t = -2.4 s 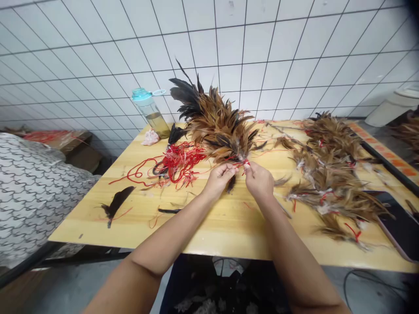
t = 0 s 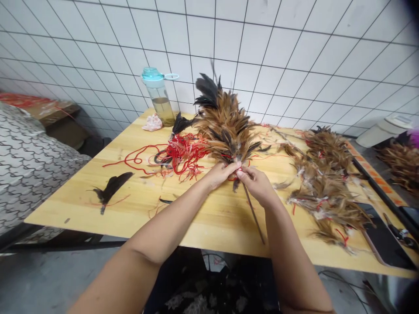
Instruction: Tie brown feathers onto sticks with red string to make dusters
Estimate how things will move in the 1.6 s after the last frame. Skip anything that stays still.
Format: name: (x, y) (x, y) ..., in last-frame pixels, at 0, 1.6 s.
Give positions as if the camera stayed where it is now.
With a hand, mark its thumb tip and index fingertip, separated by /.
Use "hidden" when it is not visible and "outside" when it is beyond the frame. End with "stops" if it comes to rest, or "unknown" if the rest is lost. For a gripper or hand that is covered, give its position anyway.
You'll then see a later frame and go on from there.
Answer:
brown and black feather duster on a stick: (227, 129) (276, 135)
length of red string: (234, 175) (244, 162)
left hand: (242, 164)/(240, 173) (227, 155)/(221, 159)
right hand: (237, 173)/(234, 174) (268, 167)/(264, 173)

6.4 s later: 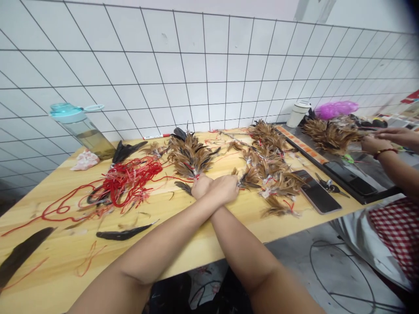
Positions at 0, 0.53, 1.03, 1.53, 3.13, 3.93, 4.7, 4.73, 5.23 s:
brown and black feather duster on a stick: (191, 156) (192, 155) (192, 155) (192, 155) hidden (186, 146) (182, 146) (181, 146) (189, 141)
length of red string: (172, 178) (172, 178) (172, 178) (172, 178) (172, 178) (172, 178) (197, 179) (197, 179) (201, 176)
pile of brown feather bunches: (272, 176) (269, 174) (252, 160) (253, 160) (246, 164) stops
small brown feather tuft: hidden hidden hidden hidden (215, 138) (189, 161) (190, 161) (190, 161) hidden
left hand: (236, 187)/(235, 187) (293, 218)/(308, 208) (268, 172)/(266, 166) (276, 175)/(279, 168) (214, 152)/(211, 154) (193, 163)/(190, 167) (196, 167)/(191, 172) (196, 167)/(190, 172) (192, 162)/(188, 169)

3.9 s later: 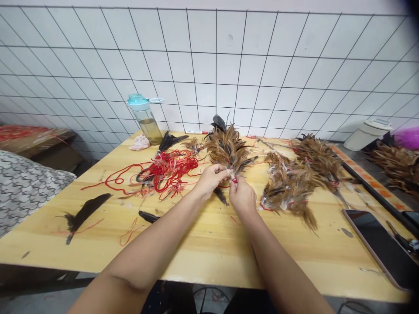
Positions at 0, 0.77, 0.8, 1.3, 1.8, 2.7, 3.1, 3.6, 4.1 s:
brown and black feather duster on a stick: (227, 150) (224, 150) (223, 150) (231, 146) (239, 139) (218, 175) (221, 144) (210, 143) (223, 135)
length of red string: (196, 175) (227, 184) (227, 184) (231, 182) (238, 175) (253, 167) (256, 175) (221, 182) (227, 180)
left hand: (233, 171)/(228, 173) (235, 176)/(227, 178) (234, 176)/(227, 178) (232, 170)/(226, 175) (238, 185)/(238, 181) (285, 133)/(288, 135) (228, 191)/(226, 196) (236, 188)/(232, 188) (226, 177)/(224, 180)
right hand: (232, 182)/(234, 183) (233, 181)/(232, 184) (233, 181)/(232, 185) (239, 178)/(238, 181) (245, 175)/(243, 178) (231, 192)/(229, 191) (236, 179)/(231, 183) (232, 181)/(227, 186) (242, 175)/(236, 181)

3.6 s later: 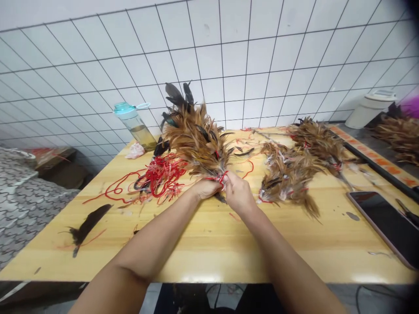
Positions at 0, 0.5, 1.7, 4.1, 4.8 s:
brown and black feather duster on a stick: (198, 141) (210, 132) (202, 148) hidden (217, 136)
length of red string: (219, 179) (224, 177) (232, 174) (229, 171) (220, 178)
left hand: (231, 184)/(228, 185) (221, 174)/(219, 177) (253, 163)/(256, 167) (225, 174)/(226, 178) (224, 171)/(220, 172)
right hand: (225, 177)/(221, 183) (235, 170)/(231, 176) (226, 184)/(231, 183) unknown

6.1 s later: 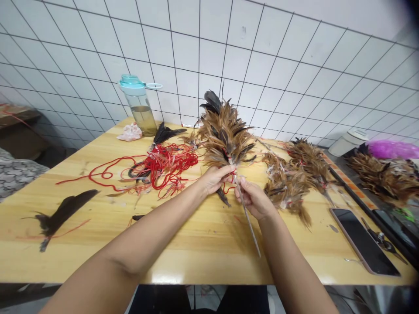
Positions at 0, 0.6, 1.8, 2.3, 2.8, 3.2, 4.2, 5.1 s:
brown and black feather duster on a stick: (225, 136) (238, 137) (244, 141) (231, 146) (251, 141) (268, 136) (272, 147) (310, 130)
length of red string: (229, 181) (233, 186) (240, 185) (239, 190) (246, 179) (255, 183) (239, 167) (254, 176)
left hand: (237, 168)/(235, 170) (243, 178)/(232, 189) (244, 176)/(240, 179) (244, 181)/(243, 185) (247, 187)/(245, 191) (250, 198)/(246, 201) (217, 162)/(213, 162) (237, 180)/(238, 180)
right hand: (240, 178)/(235, 188) (240, 184)/(230, 191) (244, 173)/(244, 180) (240, 182)/(238, 186) (250, 173)/(247, 178) (262, 168)/(257, 170) (264, 171)/(263, 177) (286, 168)/(280, 169)

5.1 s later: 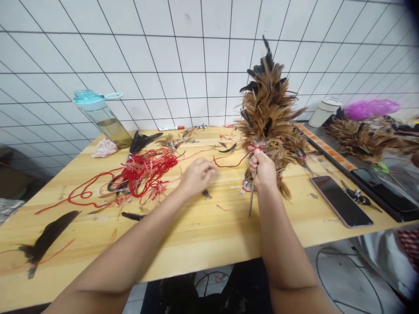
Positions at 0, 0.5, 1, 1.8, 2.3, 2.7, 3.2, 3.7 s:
brown and black feather duster on a stick: (267, 106) (265, 103) (244, 111) (193, 137) (188, 139) stops
small brown feather bunch: (249, 181) (249, 180) (233, 180) (199, 178) (198, 184) (195, 184) (197, 186) (197, 190)
left hand: (212, 170)/(214, 170) (247, 181)/(243, 179) unknown
right hand: (254, 149)/(251, 150) (253, 148)/(249, 151) (243, 152)/(246, 162) (208, 170)/(214, 181) (205, 172)/(203, 180) (203, 173)/(201, 181) (204, 172)/(207, 182) (203, 174)/(205, 181)

